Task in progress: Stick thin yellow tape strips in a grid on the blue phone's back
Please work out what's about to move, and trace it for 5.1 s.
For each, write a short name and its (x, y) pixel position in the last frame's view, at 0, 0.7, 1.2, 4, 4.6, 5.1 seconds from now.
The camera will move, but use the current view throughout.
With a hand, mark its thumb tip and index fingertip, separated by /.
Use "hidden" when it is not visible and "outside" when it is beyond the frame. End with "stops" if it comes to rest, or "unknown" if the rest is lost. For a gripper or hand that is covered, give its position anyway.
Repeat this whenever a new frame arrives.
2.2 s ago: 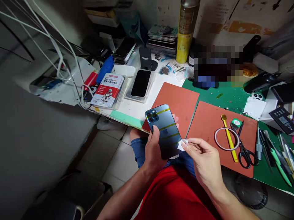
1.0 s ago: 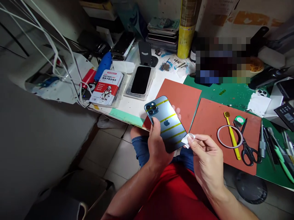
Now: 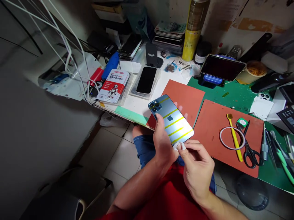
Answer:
blue phone with yellow tape strips: (171, 121) (171, 122) (163, 125) (37, 205) (132, 148) (170, 123)
small white wiping cloth: (180, 146) (178, 147) hidden hidden (224, 110) (224, 110)
red corded tool with thin metal rod: (96, 76) (96, 76) (96, 76) (60, 101) (195, 156) (204, 168)
left hand: (156, 113)/(168, 103) (153, 116)/(166, 101) (146, 117)/(162, 105) (15, 213)/(26, 187) (118, 140)/(136, 125) (157, 115)/(172, 106)
right hand: (185, 142)/(188, 142) (181, 145)/(180, 146) unknown

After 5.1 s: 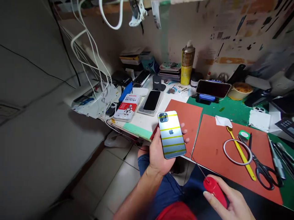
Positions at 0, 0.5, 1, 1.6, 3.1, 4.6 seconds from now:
red corded tool with thin metal rod: (215, 191) (212, 189) (210, 189) (208, 189) (206, 188) (206, 187)
left hand: (160, 127)/(173, 119) (167, 129)/(183, 128) stops
right hand: (204, 194)/(204, 184) (205, 187)/(203, 179) (203, 187)/(203, 178) (202, 188)/(202, 177) (199, 185)/(200, 176) (199, 185)/(199, 177)

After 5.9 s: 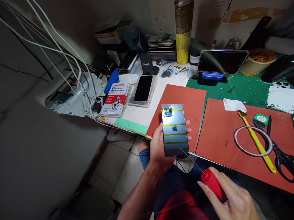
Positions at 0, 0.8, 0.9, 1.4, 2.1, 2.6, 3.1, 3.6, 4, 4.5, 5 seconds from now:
red corded tool with thin metal rod: (211, 183) (214, 183) (214, 183) (215, 183) (210, 180) (209, 181) (214, 186) (214, 187) (210, 189) (207, 190) (202, 181)
right hand: (206, 185)/(205, 173) (208, 185)/(207, 172) (207, 185)/(207, 171) (208, 185)/(207, 172) (203, 183)/(202, 171) (201, 184)/(201, 172) (209, 190)/(207, 177) (217, 194)/(204, 180) (211, 196)/(201, 183) (205, 195)/(200, 182) (195, 183)/(195, 171)

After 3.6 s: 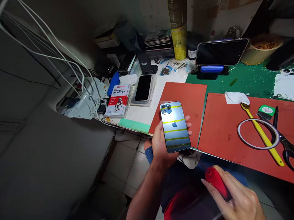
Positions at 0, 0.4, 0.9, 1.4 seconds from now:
red corded tool with thin metal rod: (215, 181) (211, 183) (209, 183) (203, 175)
right hand: (218, 187)/(206, 175) (212, 189)/(203, 177) (207, 188)/(202, 177) (197, 177)/(197, 165)

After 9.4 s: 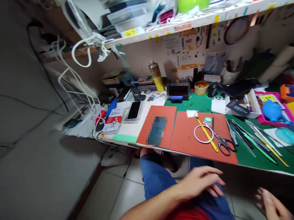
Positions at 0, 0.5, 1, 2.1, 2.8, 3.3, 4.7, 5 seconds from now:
blue phone with yellow tape strips: (157, 131) (157, 131) (157, 129) (155, 154) (154, 154) (156, 161) (159, 159) (159, 159)
left hand: (223, 175)/(226, 175) (147, 136)/(145, 130) (161, 137)/(150, 126) (148, 143)/(151, 144) (149, 145)/(155, 140) (153, 157)/(162, 149) (158, 154)/(168, 149) (158, 152)/(169, 149)

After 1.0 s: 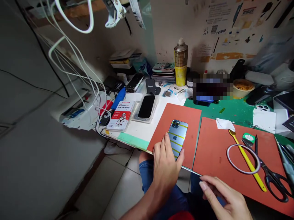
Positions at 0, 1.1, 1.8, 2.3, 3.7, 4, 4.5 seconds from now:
blue phone with yellow tape strips: (176, 138) (180, 184) (177, 181) (182, 196) (186, 194) stops
left hand: (180, 149)/(168, 132) (172, 168)/(174, 166) (173, 170)/(177, 158) (180, 193)/(186, 173) (188, 190)/(195, 176) (190, 189)/(199, 177) (191, 188)/(200, 180)

